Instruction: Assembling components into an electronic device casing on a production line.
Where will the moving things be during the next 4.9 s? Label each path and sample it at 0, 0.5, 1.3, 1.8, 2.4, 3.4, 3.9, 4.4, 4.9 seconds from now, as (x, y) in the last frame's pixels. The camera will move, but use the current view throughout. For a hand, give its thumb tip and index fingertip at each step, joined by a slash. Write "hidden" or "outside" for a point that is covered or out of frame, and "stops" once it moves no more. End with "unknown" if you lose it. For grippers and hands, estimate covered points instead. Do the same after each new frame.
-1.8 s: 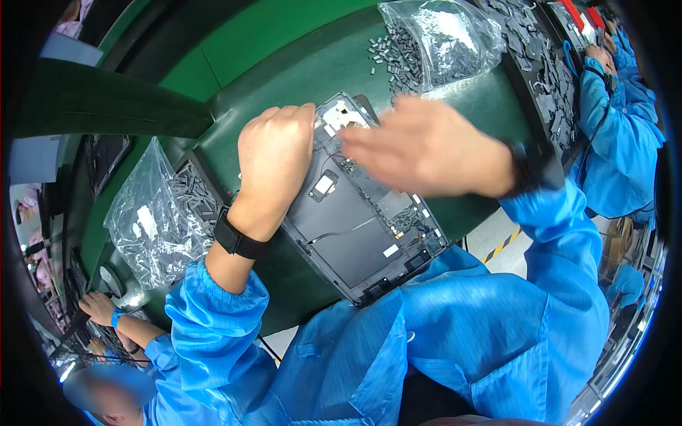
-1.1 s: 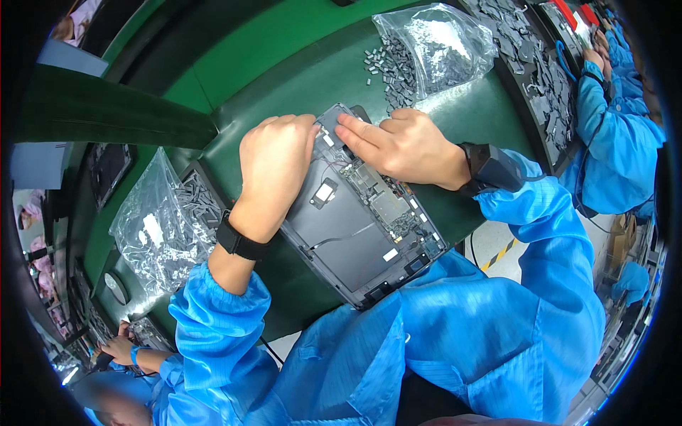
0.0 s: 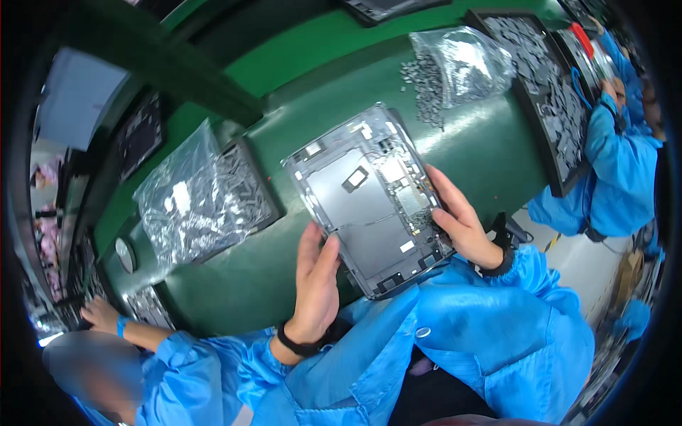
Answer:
gray tablet casing: (368, 200) (333, 101) (220, 54) stops
gray tablet casing: (392, 6) (392, 6) (356, 7) outside (379, 200) stops
small black rubber piece: hidden hidden hidden hidden hidden hidden hidden (402, 93) (400, 123)
left hand: (326, 238)/(322, 219) (348, 114)/(356, 102) (342, 181)/(349, 169) (362, 66)/(370, 69) (312, 190)/(338, 185) (292, 190)/(291, 179) (289, 192)/(285, 192) (350, 191)/(350, 178) (351, 189)/(352, 177)
right hand: (433, 213)/(430, 168) (470, 136)/(447, 114) outside outside (454, 294)/(442, 292) (426, 204)/(413, 185) (408, 96)/(405, 91) (408, 97)/(406, 95) (402, 115)/(406, 110)

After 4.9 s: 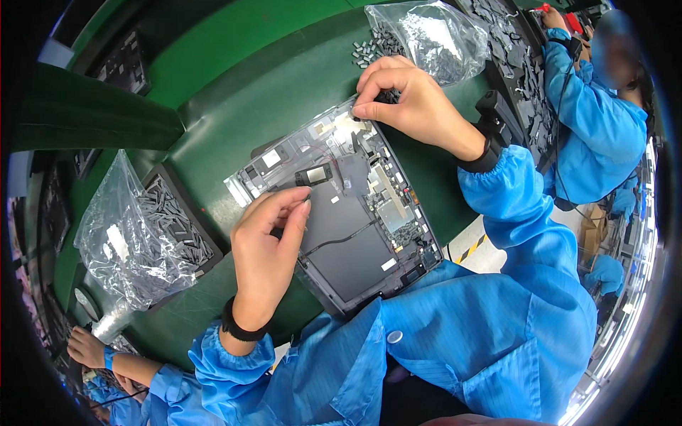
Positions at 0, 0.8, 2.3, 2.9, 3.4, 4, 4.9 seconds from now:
thin gray strip: (308, 198) (306, 199) (308, 198) (306, 196) (301, 190) (330, 194) (332, 113)
left hand: (303, 207)/(301, 191) (300, 210)/(299, 193) (302, 210)/(304, 192) (302, 208)/(304, 188) (299, 204)/(292, 178) (321, 206)/(303, 177) (320, 122)/(319, 109)
right hand: (358, 107)/(363, 101) (363, 112)/(352, 101) (368, 120)/(359, 107) (367, 115)/(357, 101) (368, 114)/(352, 95) (347, 180)/(332, 173) (361, 115)/(365, 111)

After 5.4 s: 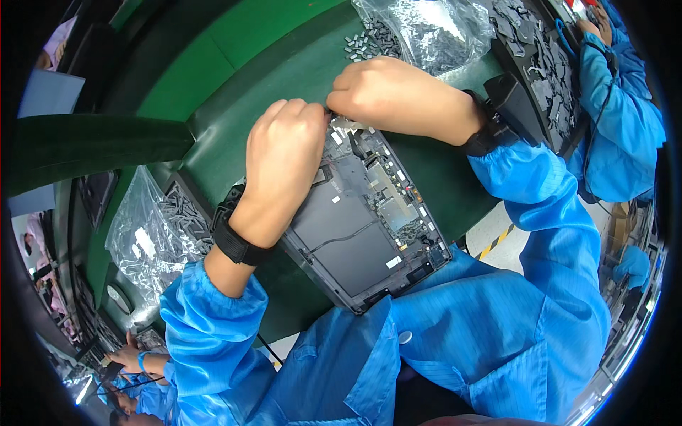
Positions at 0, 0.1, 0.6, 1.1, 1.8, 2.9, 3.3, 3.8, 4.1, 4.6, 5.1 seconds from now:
gray tablet casing: (346, 213) (346, 212) (343, 213) (341, 216) (350, 214) (354, 208) (330, 198) outside (181, 34) (154, 62) (154, 62)
gray tablet casing: hidden hidden hidden hidden hidden outside outside outside outside outside (343, 7)
flat gray cover plate: (351, 175) (351, 175) (351, 175) (351, 175) (345, 124) hidden hidden hidden hidden hidden hidden
left hand: (320, 119)/(315, 116) (321, 122)/(316, 118) (322, 123)/(320, 118) (318, 124)/(315, 118) (318, 123)/(317, 115) (287, 233)/(253, 205) (291, 221)/(298, 203) (265, 94)/(261, 77) (280, 150)/(274, 132) (291, 144)/(289, 124) (268, 28)/(303, 24)
right hand: (353, 111)/(353, 104) (355, 111)/(357, 103) (352, 113)/(358, 105) (361, 129)/(357, 118) (381, 143)/(354, 130) (403, 194)/(395, 145) (447, 179)/(440, 130) outside outside outside (444, 50)/(429, 29)

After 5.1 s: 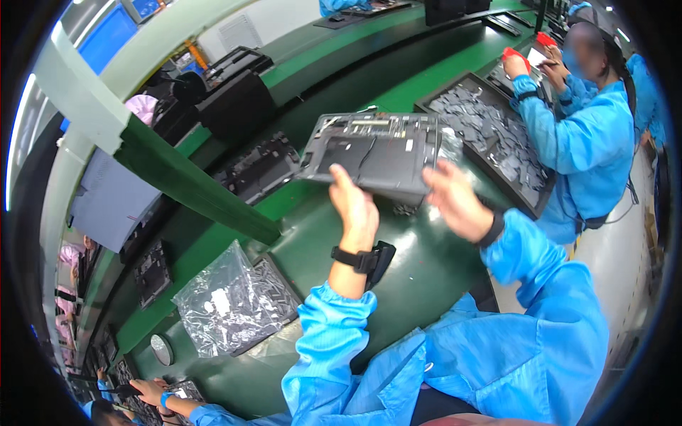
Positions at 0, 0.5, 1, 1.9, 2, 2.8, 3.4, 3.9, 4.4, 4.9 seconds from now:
gray tablet casing: (371, 154) (362, 290) stops
thin gray strip: hidden hidden hidden (341, 288) (341, 288) (353, 282) (356, 282) (356, 268) (344, 226) (344, 227)
left hand: (332, 166)/(350, 163) (315, 294)/(321, 284) (284, 308)/(284, 305) (326, 291)/(326, 289) (338, 290)/(338, 287) (349, 289)/(350, 279) (353, 290)/(349, 279) (353, 276)/(346, 258) (334, 234)/(333, 230) (338, 233)/(335, 233)
right hand: (425, 167)/(418, 156) (435, 220)/(430, 218) (396, 210)/(394, 206) (359, 220)/(356, 215) (359, 219)/(356, 215) (363, 222)/(360, 214) (361, 220)/(354, 209) (363, 264)/(362, 258) (355, 224)/(358, 219) (354, 224)/(355, 218)

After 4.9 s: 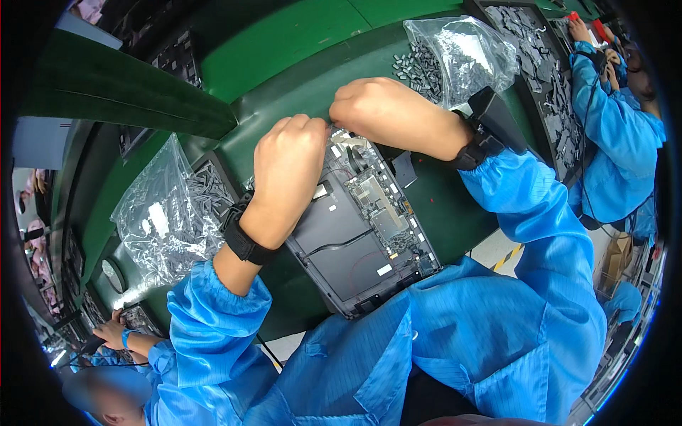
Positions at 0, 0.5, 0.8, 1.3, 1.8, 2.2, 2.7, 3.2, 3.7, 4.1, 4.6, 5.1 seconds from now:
flat gray cover plate: (404, 168) (404, 168) (404, 168) (410, 172) (363, 144) (353, 149) (352, 151) (348, 137) (346, 131) stops
left hand: (321, 134)/(316, 133) (315, 146)/(314, 147) (320, 140)/(315, 146) (345, 167)/(345, 153) (344, 144)/(343, 125) (333, 137)/(339, 123) (335, 140)/(321, 137) (317, 127)/(315, 119) (320, 134)/(319, 124) (321, 137)/(322, 129) stops

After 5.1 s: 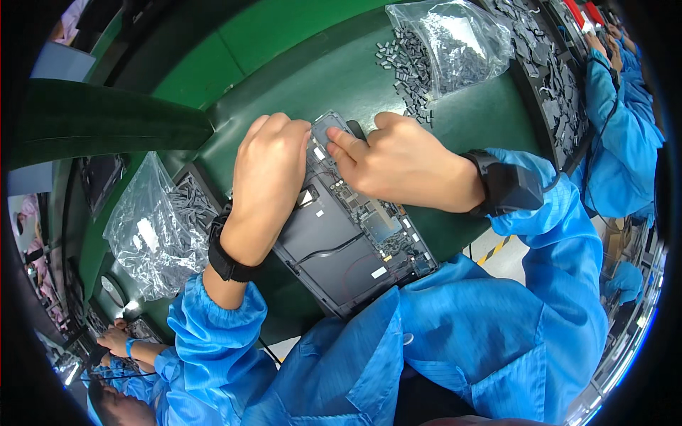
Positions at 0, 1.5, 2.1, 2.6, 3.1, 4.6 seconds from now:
gray tablet casing: (338, 217) (300, 0) (190, 33) stops
gray tablet casing: hidden outside outside outside outside (346, 214)
left hand: (303, 137)/(304, 127) (298, 95)/(279, 86) (306, 176)/(300, 153) (319, 165)/(315, 145) (358, 68)/(352, 54) (205, 226)/(202, 224)
right hand: (363, 161)/(360, 148) outside outside outside outside (397, 204)/(386, 188)

